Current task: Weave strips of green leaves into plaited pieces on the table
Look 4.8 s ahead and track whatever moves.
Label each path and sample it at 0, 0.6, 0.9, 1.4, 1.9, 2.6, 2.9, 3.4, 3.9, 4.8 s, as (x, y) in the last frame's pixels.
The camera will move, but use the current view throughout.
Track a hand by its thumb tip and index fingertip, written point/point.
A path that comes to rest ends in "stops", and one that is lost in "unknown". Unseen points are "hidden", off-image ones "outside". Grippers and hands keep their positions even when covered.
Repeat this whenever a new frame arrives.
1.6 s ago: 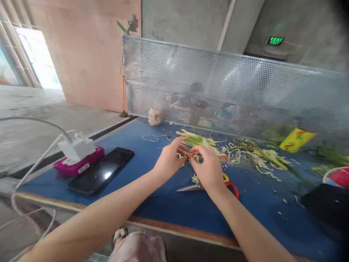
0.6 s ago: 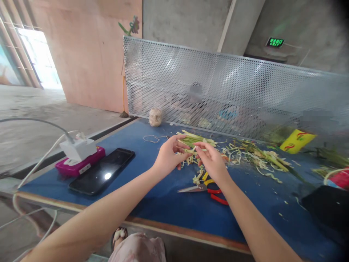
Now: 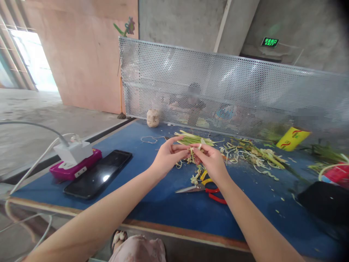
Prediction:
partly plaited green leaf strip: (193, 151) (194, 151) (192, 150) (191, 152) (193, 151) (189, 155) (187, 150) (184, 154) (186, 155) (191, 152)
left hand: (190, 152)/(185, 138) (187, 149)/(178, 135) (193, 158)/(185, 136) (193, 156)/(185, 135) (190, 150)/(181, 132) (196, 158)/(185, 138) (190, 154)/(177, 134) (185, 147)/(167, 128) (192, 158)/(181, 132) (188, 151)/(183, 133)
right hand: (193, 148)/(189, 147) (197, 146)/(197, 147) (191, 150)/(191, 150) (193, 149)/(191, 149) (200, 144)/(200, 145) (192, 150)/(192, 152) (187, 153)/(190, 150) (186, 159)/(190, 164) (189, 153)/(191, 160) (187, 155)/(188, 144)

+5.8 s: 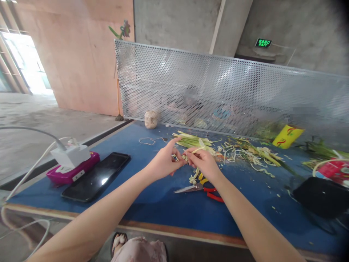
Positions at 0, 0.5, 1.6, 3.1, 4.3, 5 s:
partly plaited green leaf strip: (185, 157) (186, 156) (187, 154) (187, 153) (196, 165) (184, 148)
left hand: (189, 162)/(185, 138) (185, 153)/(176, 128) (189, 164)/(183, 144) (186, 160)/(182, 131) (189, 166)/(196, 144) (183, 155)/(183, 131)
right hand: (186, 152)/(185, 156) (188, 150)/(186, 159) (187, 152)/(186, 153) (188, 157)/(188, 141) (287, 170)/(264, 159) (185, 146)/(180, 144)

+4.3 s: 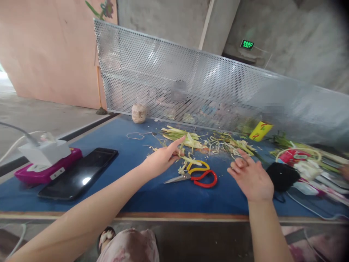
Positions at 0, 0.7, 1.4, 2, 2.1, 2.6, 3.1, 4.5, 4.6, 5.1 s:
partly plaited green leaf strip: (184, 157) (173, 141) (177, 147) (174, 149) (174, 149) (172, 148) (179, 145) (181, 146) (180, 146) (178, 145)
left hand: (178, 158)/(185, 137) (172, 148)/(172, 126) (173, 149)/(172, 126) (169, 148)/(172, 132) (170, 148)/(173, 131) (166, 145)/(170, 129) (178, 150)/(167, 127) (182, 151)/(164, 123) stops
right hand: (257, 157)/(240, 150) (175, 140)/(169, 138) (180, 148)/(173, 141) (176, 152)/(168, 147) (176, 150)/(168, 147) (176, 148)/(173, 148) (178, 145)/(177, 144) (180, 142)/(177, 146) (180, 143)/(178, 149) (181, 141)/(173, 142)

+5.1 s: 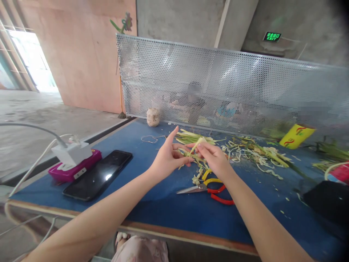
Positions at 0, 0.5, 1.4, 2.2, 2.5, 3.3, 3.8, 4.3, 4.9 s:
partly plaited green leaf strip: (192, 151) (187, 149) (195, 150) (192, 152) (192, 152) (192, 152) (195, 149) (194, 149) (187, 143)
left hand: (194, 159)/(179, 127) (192, 153)/(183, 128) (195, 158)/(190, 135) (191, 149)/(181, 129) (191, 151)/(170, 120) (194, 160)/(185, 137) (192, 155)/(183, 133) (194, 156)/(185, 129) (186, 142)/(181, 128)
right hand: (196, 147)/(187, 148) (195, 154)/(189, 139) (196, 150)/(194, 153) (187, 156)/(182, 145) (188, 154)/(187, 158) (191, 152)/(190, 152) (197, 147)/(190, 144) (196, 149)/(188, 147) (206, 140)/(194, 134)

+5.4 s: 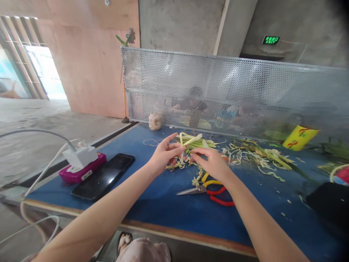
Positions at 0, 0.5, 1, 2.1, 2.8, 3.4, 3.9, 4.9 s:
left hand: (186, 148)/(180, 134) (190, 151)/(180, 135) (191, 150)/(180, 132) (189, 150)/(177, 135) (187, 151)/(179, 138) (185, 150)/(177, 142) (188, 152)/(180, 142) (188, 156)/(183, 144)
right hand: (191, 155)/(187, 156) (190, 156)/(189, 160) (191, 153)/(188, 152) (193, 153)/(189, 147) (192, 155)/(187, 147) (190, 158)/(187, 157) (191, 157)/(187, 158) (188, 156)/(192, 157)

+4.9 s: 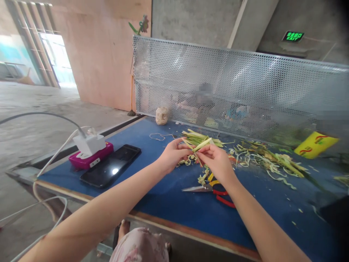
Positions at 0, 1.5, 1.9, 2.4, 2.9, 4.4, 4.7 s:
partly plaited green leaf strip: (195, 150) (196, 151) (198, 152) (195, 149) (196, 152) (198, 159) (198, 159)
left hand: (196, 152)/(190, 140) (198, 155)/(190, 139) (200, 156)/(195, 141) (197, 152)/(190, 139) (199, 160)/(195, 140) stops
right hand: (196, 153)/(200, 154) (198, 153)/(199, 154) (198, 151)/(200, 149) (203, 151)/(196, 148) (197, 155)/(193, 155) (201, 158)/(199, 159) (200, 160)/(199, 161)

